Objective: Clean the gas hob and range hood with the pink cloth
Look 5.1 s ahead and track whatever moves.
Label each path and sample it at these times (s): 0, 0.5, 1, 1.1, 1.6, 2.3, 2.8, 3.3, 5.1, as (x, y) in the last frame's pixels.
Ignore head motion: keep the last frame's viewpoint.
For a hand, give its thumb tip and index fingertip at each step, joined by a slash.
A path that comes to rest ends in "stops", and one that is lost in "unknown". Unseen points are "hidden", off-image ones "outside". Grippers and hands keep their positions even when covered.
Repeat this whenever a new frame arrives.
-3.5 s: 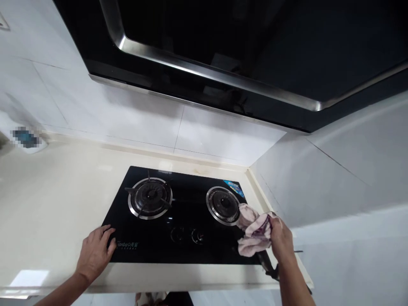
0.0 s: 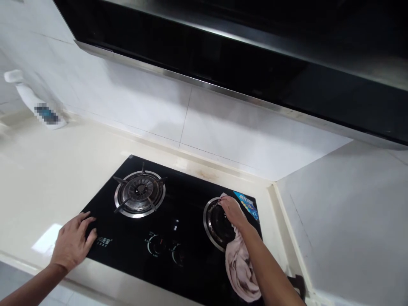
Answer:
pink cloth: hidden (238, 258) (242, 263) (242, 264) (240, 269) (236, 263) (225, 262) (222, 252) (208, 263)

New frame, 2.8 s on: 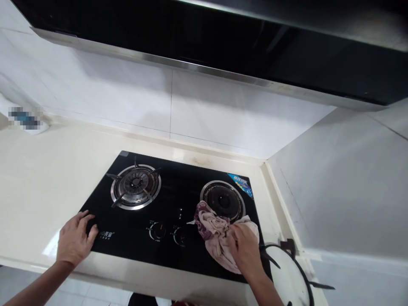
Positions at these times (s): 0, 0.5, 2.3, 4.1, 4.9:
pink cloth: (222, 238) (219, 230) (207, 241) (212, 215) (206, 214)
right hand: (225, 235)/(224, 228) (200, 221)/(199, 215) (204, 191)/(201, 191) (226, 182)/(226, 187) (193, 209)/(197, 208)

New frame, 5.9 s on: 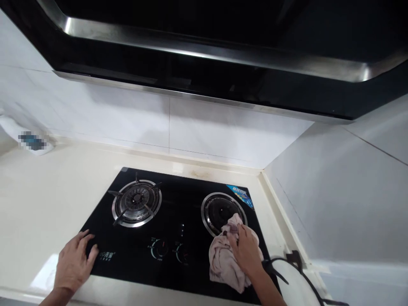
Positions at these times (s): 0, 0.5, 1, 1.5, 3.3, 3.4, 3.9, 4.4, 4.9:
pink cloth: (229, 257) (212, 254) (206, 222) (203, 224) (227, 206) (227, 206) (227, 221) (229, 211) (224, 205)
right hand: (231, 234)/(235, 225) (201, 226)/(199, 213) (210, 184)/(212, 184) (206, 214)/(206, 218) (197, 202)/(200, 206) (196, 211)/(198, 215) (225, 258)/(219, 246) (201, 213)/(197, 207) (182, 204)/(186, 199)

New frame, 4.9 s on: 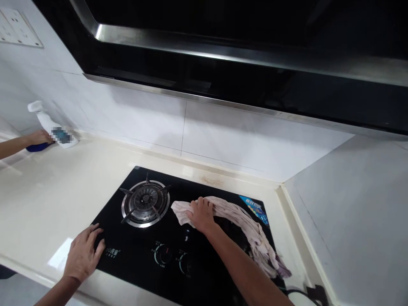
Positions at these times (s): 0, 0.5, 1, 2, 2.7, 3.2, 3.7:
pink cloth: (235, 216) (259, 240) (261, 255) (260, 268) (266, 280) (267, 287) (252, 280)
black ring-shaped pan support: (307, 297) (307, 297) (307, 297) (307, 297) outside outside outside
left hand: (103, 239)/(102, 232) (103, 238)/(102, 232) (104, 236)/(104, 229) (105, 233)/(106, 229) (227, 282)/(229, 268) (263, 273)/(261, 267) (242, 256)/(253, 261)
right hand: (190, 208)/(194, 203) (254, 204)/(256, 207) (257, 226)/(258, 223) (234, 258)/(237, 248) outside outside outside

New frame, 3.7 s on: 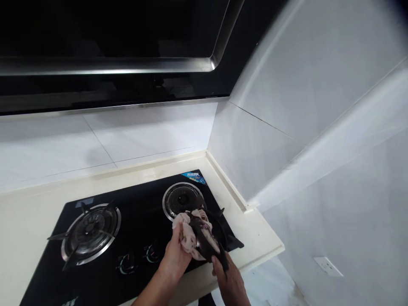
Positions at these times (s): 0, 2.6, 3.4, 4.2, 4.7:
pink cloth: (190, 233) (191, 242) (194, 240) (193, 239) (188, 231)
black ring-shaped pan support: (214, 234) (202, 237) (102, 266) (115, 239) (113, 242)
left hand: (179, 221)/(192, 219) (197, 254)/(197, 242) (122, 273)/(129, 276) (119, 251)/(124, 274) (110, 259)/(117, 281)
right hand: (214, 256)/(214, 249) (238, 256)/(233, 247) (156, 253)/(156, 248) (182, 251)/(179, 239) (178, 236)/(178, 224)

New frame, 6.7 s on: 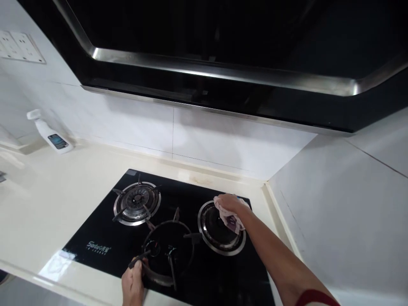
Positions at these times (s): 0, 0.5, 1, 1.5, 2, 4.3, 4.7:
pink cloth: hidden hidden (243, 249) (238, 278) (252, 268) (242, 273) (246, 243)

